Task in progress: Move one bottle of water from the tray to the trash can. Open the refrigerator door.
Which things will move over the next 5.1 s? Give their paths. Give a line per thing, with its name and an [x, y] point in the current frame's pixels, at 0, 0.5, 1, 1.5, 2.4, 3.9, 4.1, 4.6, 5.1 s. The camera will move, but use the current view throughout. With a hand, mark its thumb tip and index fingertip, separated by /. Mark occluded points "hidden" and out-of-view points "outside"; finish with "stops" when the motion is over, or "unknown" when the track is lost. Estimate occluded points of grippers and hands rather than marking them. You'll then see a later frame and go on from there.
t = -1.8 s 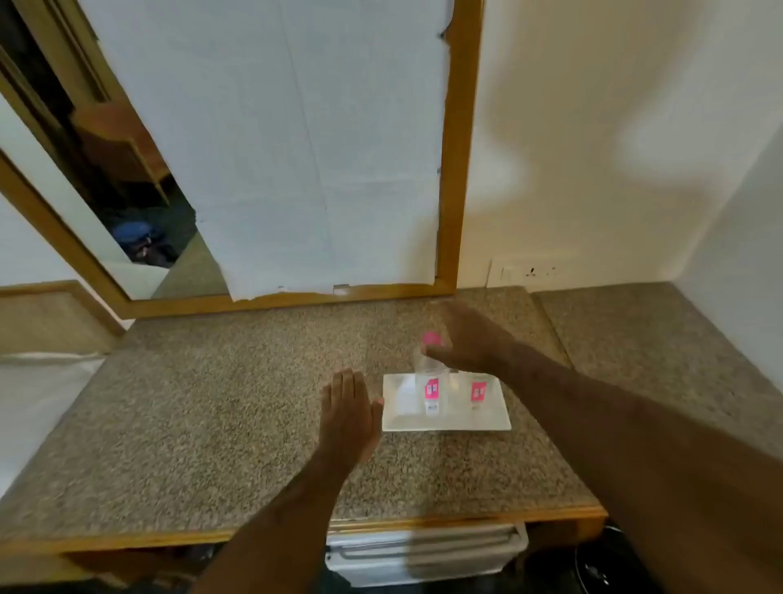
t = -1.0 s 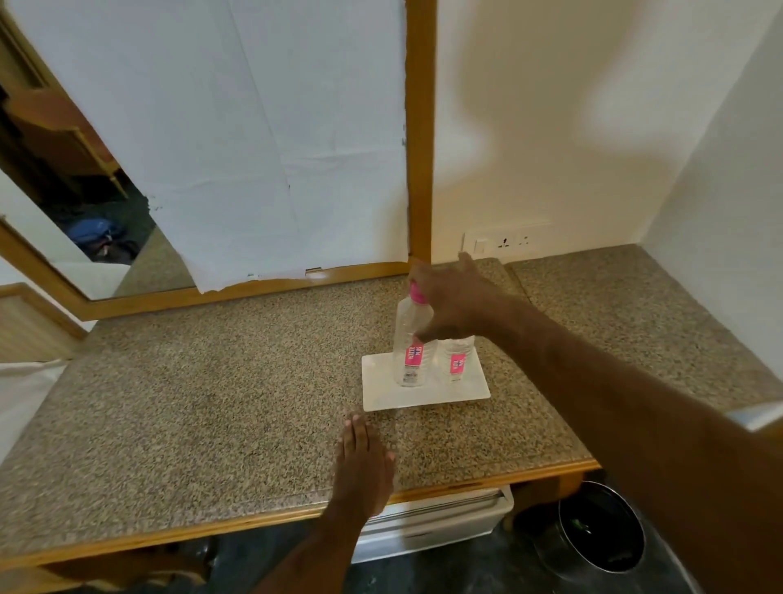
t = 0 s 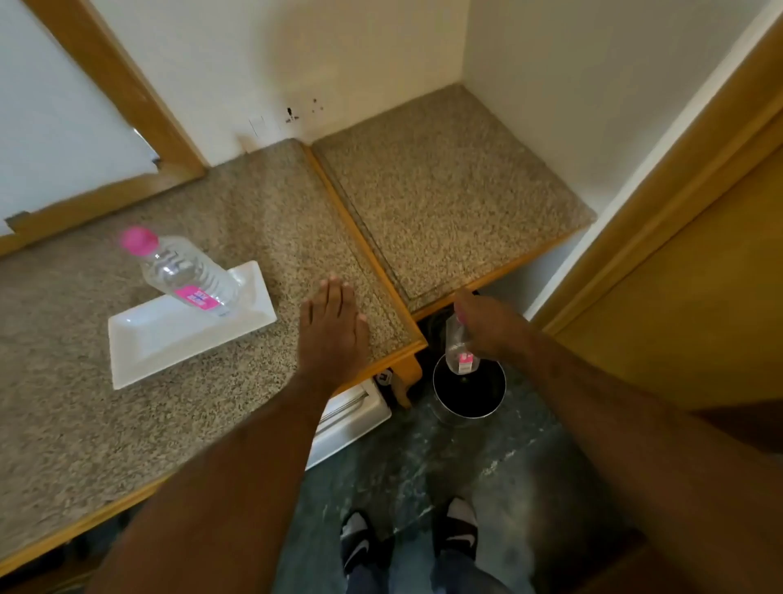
clear water bottle with pink cap: [460, 342] [462, 365] [473, 386] stops
white mini refrigerator door: [345, 426] [345, 426] [345, 426] [338, 428] [353, 412] [337, 419] [338, 430] [350, 466] [392, 488]
left hand: [359, 317]/[345, 289] [360, 315]/[343, 285] [356, 316]/[340, 285] [235, 489]/[227, 451] [239, 502]/[227, 478] [241, 509]/[224, 481] [246, 525]/[230, 497] [292, 589]/[273, 560] outside
right hand: [473, 341]/[466, 316] [470, 367]/[464, 334] [436, 404]/[436, 398] [295, 468]/[299, 451] [268, 471]/[273, 455] [269, 474]/[273, 456] [274, 485]/[279, 467] [296, 521]/[303, 501] [351, 540]/[356, 527]

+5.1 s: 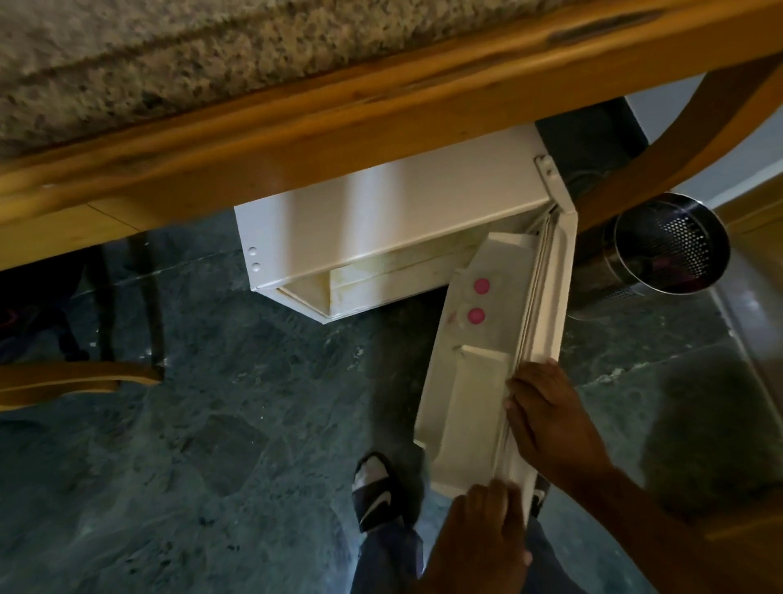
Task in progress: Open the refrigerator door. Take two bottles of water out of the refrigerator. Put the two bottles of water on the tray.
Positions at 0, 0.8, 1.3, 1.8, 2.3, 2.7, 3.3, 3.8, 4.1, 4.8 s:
white mini refrigerator door: [520, 361] [607, 378] [616, 389] [616, 389] [616, 389] [616, 389] [575, 409] [468, 342] [422, 284] [457, 220]
clear water bottle with pink cap: [481, 288] [481, 288] [525, 305] [555, 316] [727, 279] hidden hidden outside hidden hidden
clear water bottle with pink cap: [475, 317] [475, 317] [475, 317] [513, 337] [546, 333] [782, 294] [672, 376] [586, 368] [525, 330] hidden
left hand: [537, 580]/[518, 505] [501, 339]/[513, 309] [513, 306]/[530, 285] [500, 317]/[518, 313] [547, 296]/[552, 279] outside [700, 327]/[675, 301] [565, 316]/[537, 293] [490, 314]/[461, 290] unknown
right hand: [511, 404]/[511, 390] [606, 381]/[601, 367] [516, 360]/[534, 332] [503, 345]/[528, 324] [546, 342]/[564, 313] outside [690, 396]/[693, 341] [600, 380]/[583, 327] [545, 346]/[514, 288] unknown

